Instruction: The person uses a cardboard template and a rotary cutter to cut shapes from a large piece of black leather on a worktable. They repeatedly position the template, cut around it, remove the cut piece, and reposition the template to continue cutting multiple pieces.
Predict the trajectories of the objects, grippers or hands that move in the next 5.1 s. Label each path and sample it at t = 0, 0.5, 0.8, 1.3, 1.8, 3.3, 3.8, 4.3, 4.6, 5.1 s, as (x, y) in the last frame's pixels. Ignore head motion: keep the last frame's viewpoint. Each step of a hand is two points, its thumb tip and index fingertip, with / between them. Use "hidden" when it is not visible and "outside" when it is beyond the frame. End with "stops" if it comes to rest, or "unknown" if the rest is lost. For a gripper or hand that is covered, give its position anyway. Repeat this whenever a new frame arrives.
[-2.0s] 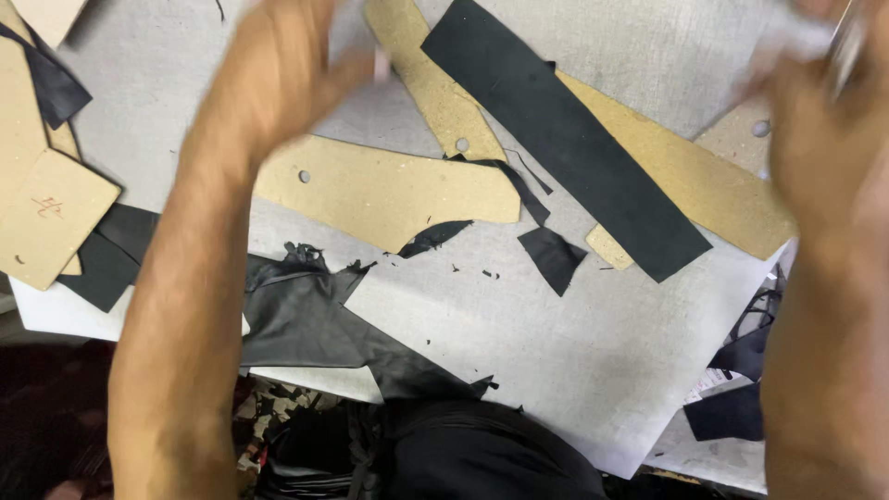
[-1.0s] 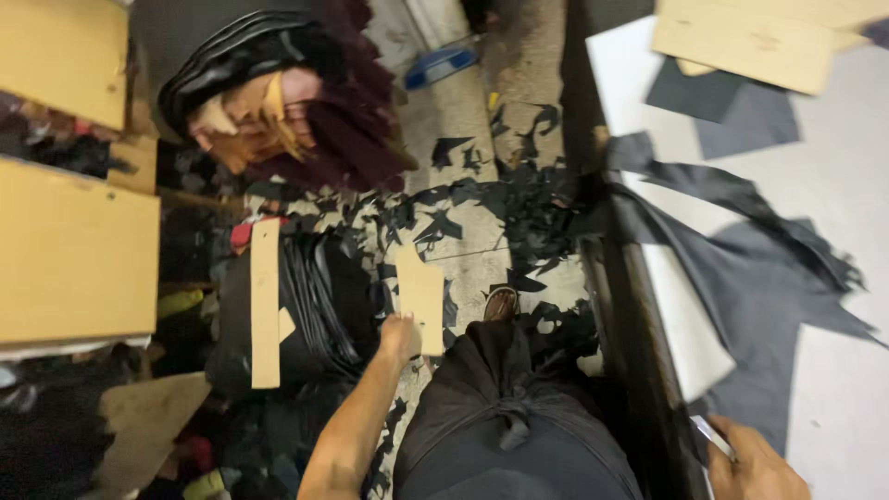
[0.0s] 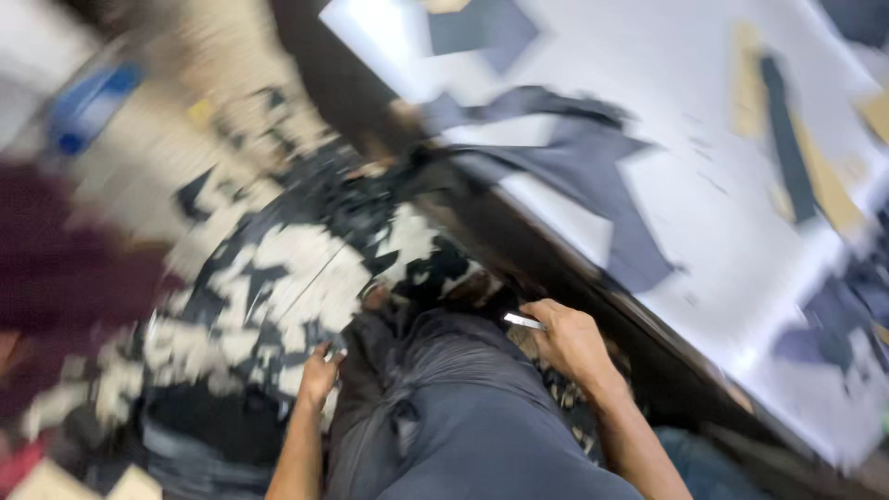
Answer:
small metal cutting knife: (524, 321) (650, 289) (646, 323) (788, 362) (707, 250) hidden (720, 250) (688, 269) (667, 274) (669, 269)
long yellow cardboard strip template: (827, 187) (827, 187) (827, 187) (827, 187) (827, 187) hidden (646, 184) (646, 182) (642, 183) (637, 183)
ragged black leather piece: (583, 167) (582, 171) (575, 174) (638, 194) (596, 179) (621, 165) stops
left hand: (347, 336)/(327, 318) (532, 142)/(536, 110) (554, 107)/(552, 100) (579, 88)/(562, 74) (573, 182)/(587, 143) (540, 117)/(557, 85) (538, 132)/(550, 118) (526, 153)/(541, 138) (524, 155)/(538, 143) (531, 150)/(543, 138)
right hand: (543, 325)/(532, 307) (635, 290)/(647, 301) (636, 310)/(642, 311) (748, 331)/(764, 333) (699, 243)/(715, 238) outside (694, 233)/(698, 234) (687, 255)/(698, 248) (669, 264)/(679, 253) (668, 261)/(679, 251)

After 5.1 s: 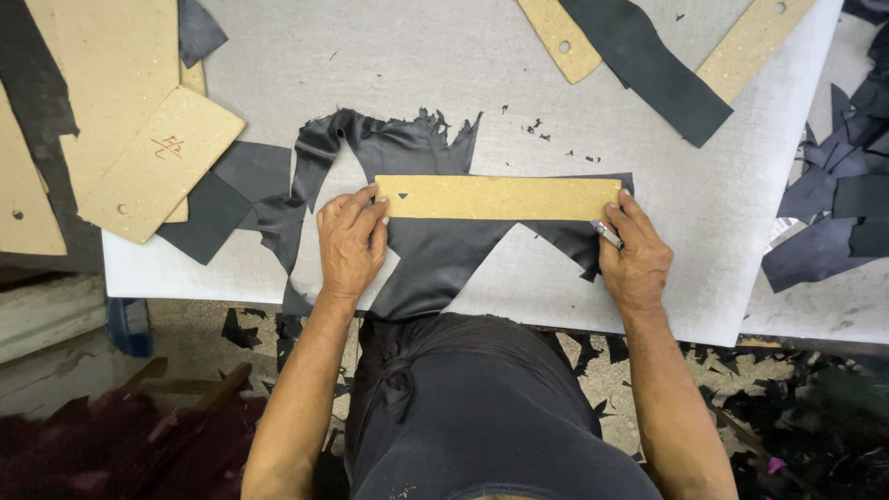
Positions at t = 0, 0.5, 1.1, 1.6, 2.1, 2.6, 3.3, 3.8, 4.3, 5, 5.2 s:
small metal cutting knife: (607, 233) (535, 185) (420, 176) (657, 201) (616, 214) (528, 278) (406, 234) (524, 235) (636, 235) (591, 244) (709, 189)
long yellow cardboard strip template: (497, 197) (499, 195) (513, 196) (493, 202) (486, 203) (516, 203) (529, 207) (538, 206) (511, 207) (491, 35) (491, 35)
glossy black leather strip: hidden hidden hidden hidden hidden hidden hidden hidden hidden (513, 210) (592, 171)
left hand: (384, 218)/(385, 202) (485, 259)/(459, 206) (481, 261)/(473, 215) (473, 259)/(461, 218) (581, 249)/(599, 198) (472, 199)/(480, 196) (465, 188)/(496, 195) (449, 201)/(500, 194) (392, 192)/(466, 195) (491, 190)/(514, 130) (516, 180)/(515, 170)
right hand: (602, 224)/(609, 206) (555, 197)/(548, 175) (448, 188)/(431, 171) (665, 211)/(670, 204) (611, 235)/(617, 232) (525, 289)/(531, 285) (395, 231)/(404, 229) (425, 237)/(411, 222) (658, 235)/(634, 228) (590, 222)/(600, 224) (694, 177)/(708, 178)

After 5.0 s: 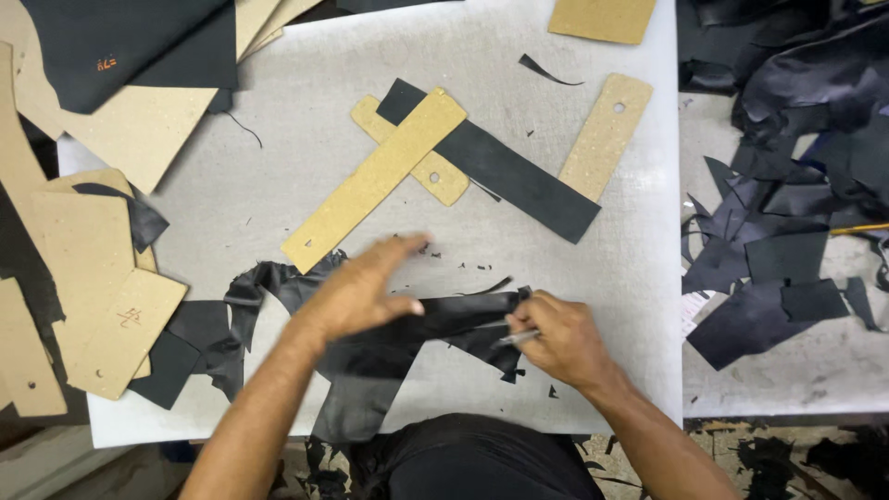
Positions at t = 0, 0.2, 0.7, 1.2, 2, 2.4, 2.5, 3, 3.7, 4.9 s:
small metal cutting knife: (521, 336) (620, 269) (562, 299) (598, 367) (618, 330) (632, 304) (636, 296) (655, 296) (631, 312) (652, 305)
glossy black leather strip: (438, 317) (500, 271) (502, 169) stops
long irregular black leather piece: hidden hidden hidden hidden (522, 499) (444, 423) (424, 363) (421, 341) (416, 345) (401, 333)
left hand: (409, 305)/(420, 248) (431, 291)/(435, 278) (334, 303)/(331, 298) (382, 372)/(373, 375) (412, 463)/(419, 454) (310, 425)/(295, 402) (327, 356)/(313, 334) (280, 363)/(258, 358) (323, 358)/(298, 329) (469, 354)/(454, 295)
right hand: (516, 314)/(526, 315) (604, 259)/(617, 258) (558, 303)/(572, 284) (604, 379)/(602, 364) (665, 454)/(690, 439) (665, 309)/(697, 292) (628, 293)/(646, 268) (644, 296)/(660, 288) (620, 316)/(637, 304) (622, 278)/(632, 273)

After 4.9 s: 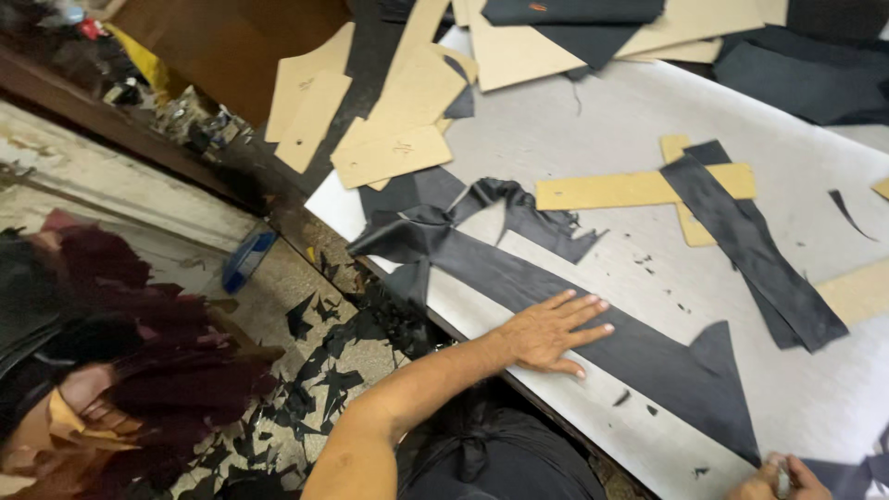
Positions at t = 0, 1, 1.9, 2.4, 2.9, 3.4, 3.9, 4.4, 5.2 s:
small metal cutting knife: (782, 479) (564, 442) (688, 461) (726, 471) (619, 323) (749, 425) (743, 430) (673, 475) (597, 412)
short tan cardboard template with red writing: (393, 154) (415, 169) (677, 377) (671, 372) (667, 372) (678, 372) (684, 371) (680, 374) (673, 366)
left hand: (585, 379)/(611, 327) (413, 208)/(396, 167) (613, 407)/(652, 369) (638, 472)/(660, 410) (632, 464)/(639, 404) (648, 422)/(686, 394) (642, 400)/(706, 397) (661, 386)/(671, 394) (653, 364)/(687, 399)
right hand: (766, 434)/(779, 438) (563, 440)/(570, 435) (710, 485)/(716, 453) (718, 468)/(741, 450) (629, 346)/(626, 324) (769, 449)/(769, 440) (741, 457)/(749, 447) (664, 481)/(673, 483) (604, 424)/(604, 414)

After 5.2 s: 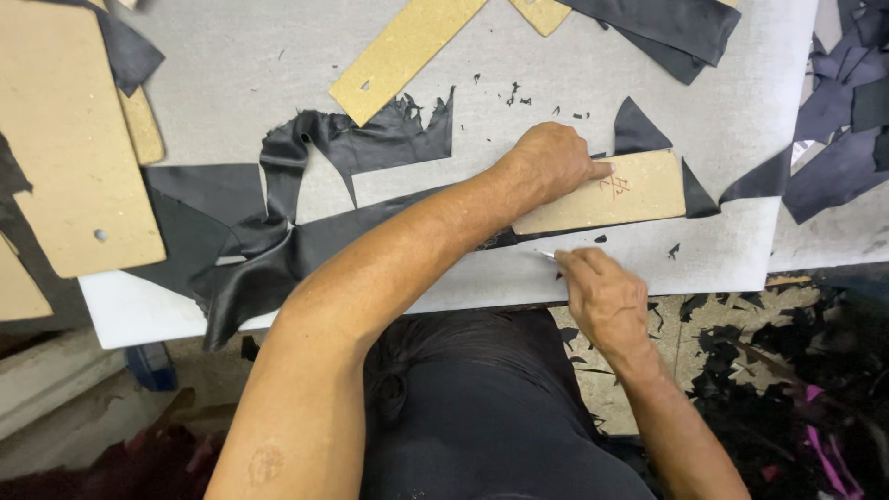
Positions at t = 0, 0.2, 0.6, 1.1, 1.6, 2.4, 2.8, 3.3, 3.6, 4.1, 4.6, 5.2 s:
small metal cutting knife: (550, 257) (527, 236) (704, 213) (710, 226) (715, 239) (535, 187) (649, 189) (611, 294) (634, 245) (666, 178) (663, 164) (720, 93)
long irregular black leather piece: (368, 222) (368, 222) (368, 222) (368, 222) (368, 222) (383, 227) (483, 241) (367, 296) (567, 74) (477, 221) (467, 223) (463, 222)
short tan cardboard template with red writing: (597, 192) (596, 192) (601, 192) (629, 203) (627, 124) (608, 133) (608, 133) (608, 133) (608, 133) (608, 133) (608, 133) (635, 125)
short black leather cutout: hidden hidden hidden (749, 262) outside stops
left hand: (564, 170)/(609, 175) (558, 170)/(605, 170) (520, 180)/(588, 171) (535, 188)/(540, 178) (566, 154)/(590, 115) (242, 259)/(209, 232) (342, 250)/(316, 246) (136, 272)/(151, 286) unknown
right hand: (563, 263)/(556, 253) (562, 247)/(541, 232) (720, 214)/(696, 207) (739, 271)/(734, 278) (689, 237)/(699, 211) (534, 202)/(555, 200) (624, 205)/(654, 206) (575, 292)/(577, 277) (575, 120)/(580, 61) (643, 191)/(663, 169) (645, 169)/(673, 143) (668, 123)/(737, 68)

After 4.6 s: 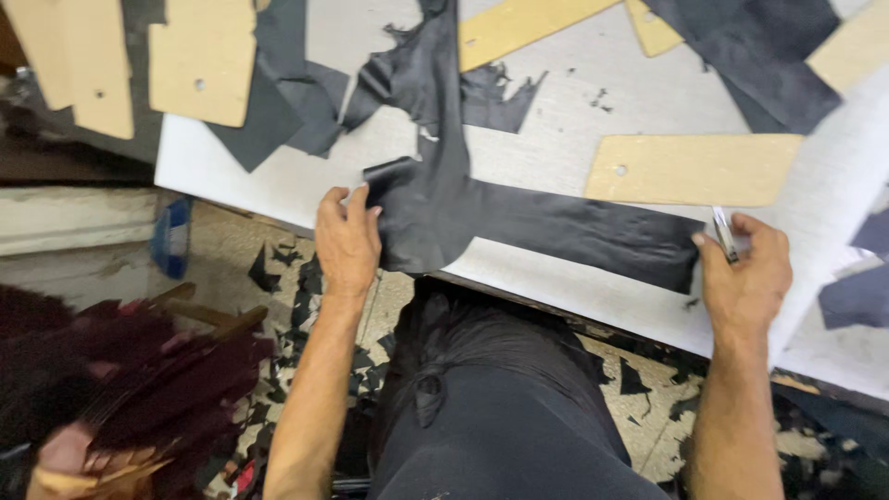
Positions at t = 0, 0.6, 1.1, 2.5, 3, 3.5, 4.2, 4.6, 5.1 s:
small metal cutting knife: (725, 235) (811, 185) (813, 197) outside hidden hidden (606, 323) (595, 302) (594, 293)
long yellow cardboard strip template: (556, 11) (556, 11) (556, 11) outside hidden hidden (482, 256) (482, 225) (492, 240)
short tan cardboard template with red writing: (692, 169) (716, 177) (792, 189) (769, 195) stops
left hand: (381, 209)/(366, 183) (598, 300)/(611, 227) (395, 195)/(370, 173) (381, 186)/(385, 167) (373, 188)/(379, 166) (393, 203)/(394, 187) (386, 222)/(387, 207) (378, 217)/(376, 200) (372, 232)/(370, 218)
right hand: (705, 233)/(744, 218) (746, 196)/(838, 168) (789, 195)/(824, 178) outside unknown

